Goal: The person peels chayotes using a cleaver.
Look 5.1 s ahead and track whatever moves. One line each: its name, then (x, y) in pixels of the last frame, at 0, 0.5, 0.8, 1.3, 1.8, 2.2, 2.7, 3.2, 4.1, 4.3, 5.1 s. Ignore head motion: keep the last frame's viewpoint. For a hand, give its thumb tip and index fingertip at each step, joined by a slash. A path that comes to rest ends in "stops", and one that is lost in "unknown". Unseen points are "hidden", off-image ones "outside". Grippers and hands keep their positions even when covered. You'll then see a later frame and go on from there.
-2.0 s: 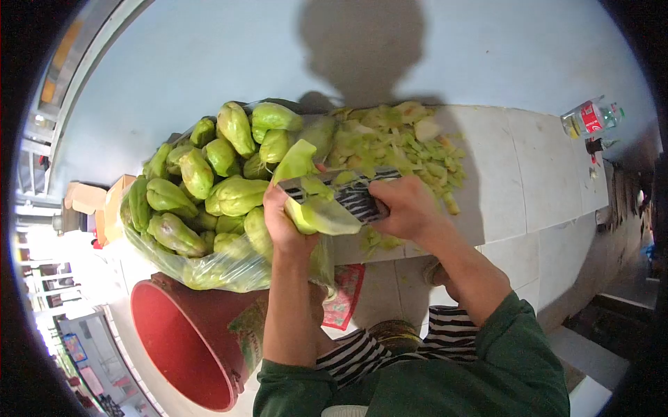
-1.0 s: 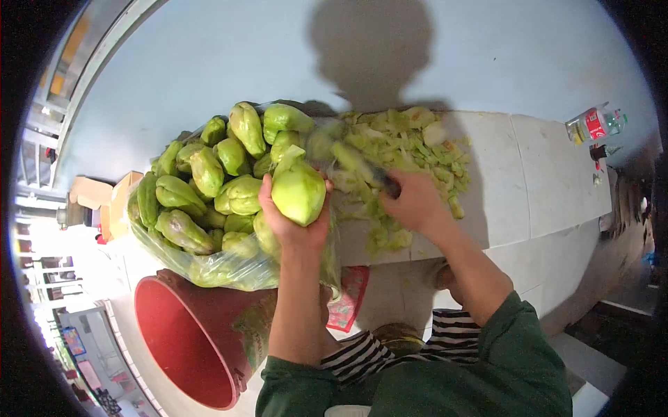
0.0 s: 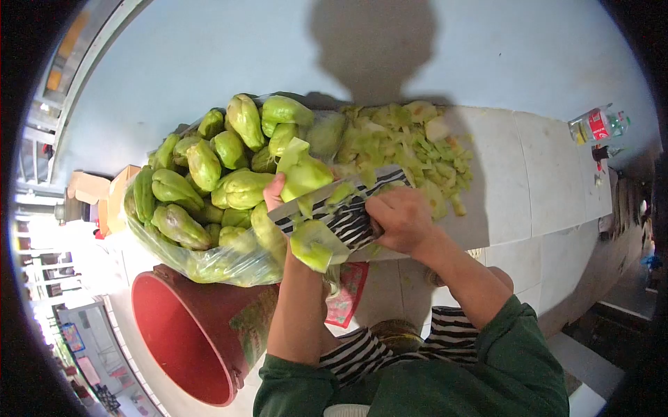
peeled pale green chayote: (305, 175) (306, 172) (308, 175) (306, 179) (306, 181) (305, 188) (306, 219) (308, 230) (312, 183) (301, 179) (305, 175)
steel cleaver: (339, 212) (347, 202) (354, 197) (355, 203) (357, 196) (359, 193) (372, 207) (370, 216) (417, 156) (381, 162) (352, 203)
left hand: (275, 177)/(307, 158) (275, 177)/(304, 155) (279, 178)/(306, 154) (285, 179)/(304, 148) (288, 177)/(305, 145) (282, 179)/(295, 145) (284, 210)/(331, 175) (298, 216)/(338, 187) (293, 174)/(310, 141) (269, 170)/(302, 143) (282, 182)/(303, 144)
right hand: (371, 222)/(380, 215) (380, 220)/(389, 209) (385, 218)/(392, 200) (387, 222)/(395, 205) (390, 217)/(399, 201) (387, 212)/(395, 199) (399, 241)/(398, 211) (396, 243)/(394, 230) (393, 205)/(400, 201) (402, 193)/(410, 187) (382, 225)/(389, 208)

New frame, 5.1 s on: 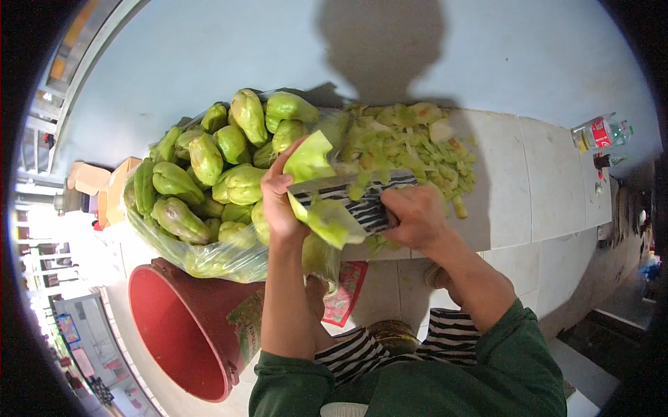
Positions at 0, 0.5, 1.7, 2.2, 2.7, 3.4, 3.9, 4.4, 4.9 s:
peeled pale green chayote: (309, 172) (309, 172) (296, 175) (316, 172) (293, 175) (307, 174) (306, 187) (319, 205) (313, 209)
steel cleaver: (355, 202) (358, 202) (365, 194) (348, 209) (362, 195) (355, 205) (365, 192) (388, 179) (379, 196)
left hand: (286, 178)/(308, 140) (287, 180)/(306, 139) (266, 165)/(305, 144) (289, 167)/(328, 152) (260, 171)/(298, 146) (281, 175)/(312, 141) (273, 173)/(307, 145) (301, 197)/(344, 161) (291, 206)/(338, 166)
right hand: (385, 225)/(392, 208) (386, 225)/(393, 208) (386, 220)/(399, 204) (380, 223)/(384, 217) (386, 210)/(390, 204) (385, 226)/(393, 210) (391, 208)/(405, 199) (403, 221)/(404, 199) (401, 229)/(403, 208)

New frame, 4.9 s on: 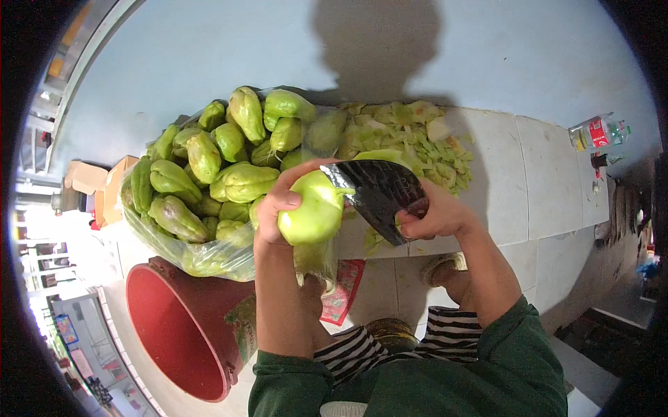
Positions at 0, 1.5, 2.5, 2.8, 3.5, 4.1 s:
peeled pale green chayote: (312, 206) (287, 183) (296, 171) (301, 169) (307, 184) (310, 185)
steel cleaver: (378, 194) (405, 149) (357, 193) (347, 200) (362, 189) (358, 186)
left hand: (291, 203)/(337, 163) (257, 172)/(295, 138) (267, 165)/(295, 137) (269, 168)/(298, 140) (279, 171)/(309, 138) (286, 172)/(312, 137)
right hand: (400, 226)/(402, 206) (404, 195)/(414, 185) (380, 209)/(387, 201) (375, 215)/(382, 205) (388, 209)/(394, 197) (385, 208)/(394, 198)

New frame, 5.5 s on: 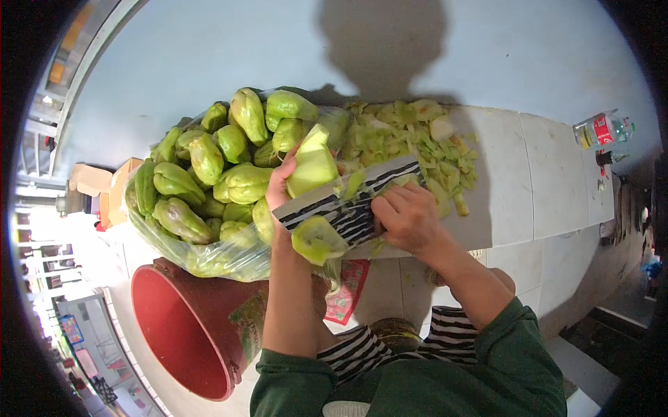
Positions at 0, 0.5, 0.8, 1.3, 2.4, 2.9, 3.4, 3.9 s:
peeled pale green chayote: (312, 167) (309, 166) (305, 182) (311, 193) (322, 210) (313, 183) (313, 169) (306, 181)
steel cleaver: (347, 204) (353, 198) (367, 185) (387, 181) (380, 194) (365, 184) (353, 202) (366, 187)
left hand: (289, 161)/(315, 139) (290, 167)/(307, 138) (283, 173)/(307, 139) (286, 181)/(325, 154) (306, 192)/(339, 173) (290, 172)/(316, 150) (281, 170)/(311, 141) (280, 172)/(309, 142)
right hand: (381, 218)/(385, 213) (387, 212)/(394, 201) (397, 202)/(404, 193) (410, 216)/(418, 194) (413, 227)/(415, 205) (400, 209)/(410, 202) (385, 220)/(390, 205) (396, 201)/(401, 193)

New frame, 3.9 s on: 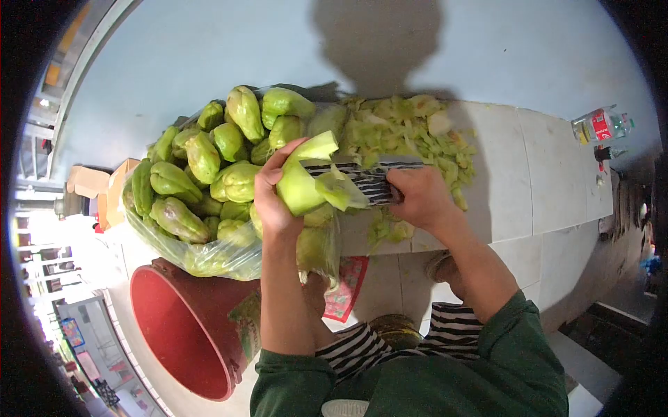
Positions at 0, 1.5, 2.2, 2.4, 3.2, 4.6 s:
peeled pale green chayote: (303, 177) (302, 182) (309, 192) (310, 196) (282, 175) (295, 147)
steel cleaver: (363, 183) (368, 175) (364, 184) (364, 188) (378, 163) (379, 158)
left hand: (276, 169)/(306, 138) (267, 171)/(311, 146) (276, 173)/(319, 153) (282, 176)/(321, 156) (252, 173)/(293, 135) (334, 145)/(279, 127)
right hand: (394, 197)/(399, 189) (396, 212)/(408, 205) (405, 219)/(414, 207) (407, 219)/(417, 211) (400, 192)/(415, 187) (403, 189)/(404, 168)

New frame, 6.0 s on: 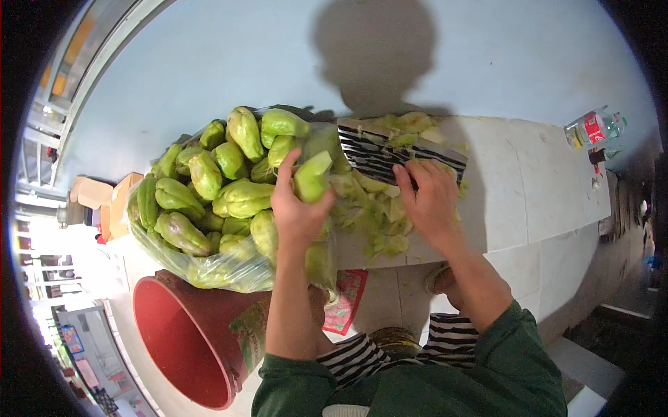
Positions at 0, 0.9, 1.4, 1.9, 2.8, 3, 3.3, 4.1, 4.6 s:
peeled pale green chayote: (312, 177) (341, 186) (341, 186) (341, 186) (339, 180) (339, 179) (338, 176) (298, 171) (297, 173)
steel cleaver: (388, 154) (391, 176) (394, 173) (400, 174) (402, 176) (420, 152) (436, 132) (380, 152) (334, 196)
left hand: (330, 189)/(300, 152) (372, 228)/(396, 172) (376, 227)/(401, 170) (380, 225)/(407, 172) (357, 213)/(349, 147) (352, 207)/(330, 146) (321, 160)/(347, 150) (269, 167)/(286, 148) (277, 171)/(291, 153)
right hand: (400, 169)/(408, 171) (403, 199)/(405, 186) (400, 197)/(407, 184) (405, 198)/(410, 186) (402, 197)/(411, 181) (426, 183)/(436, 167) (451, 166)/(454, 161) (393, 185)/(400, 181) (363, 227)/(366, 215)

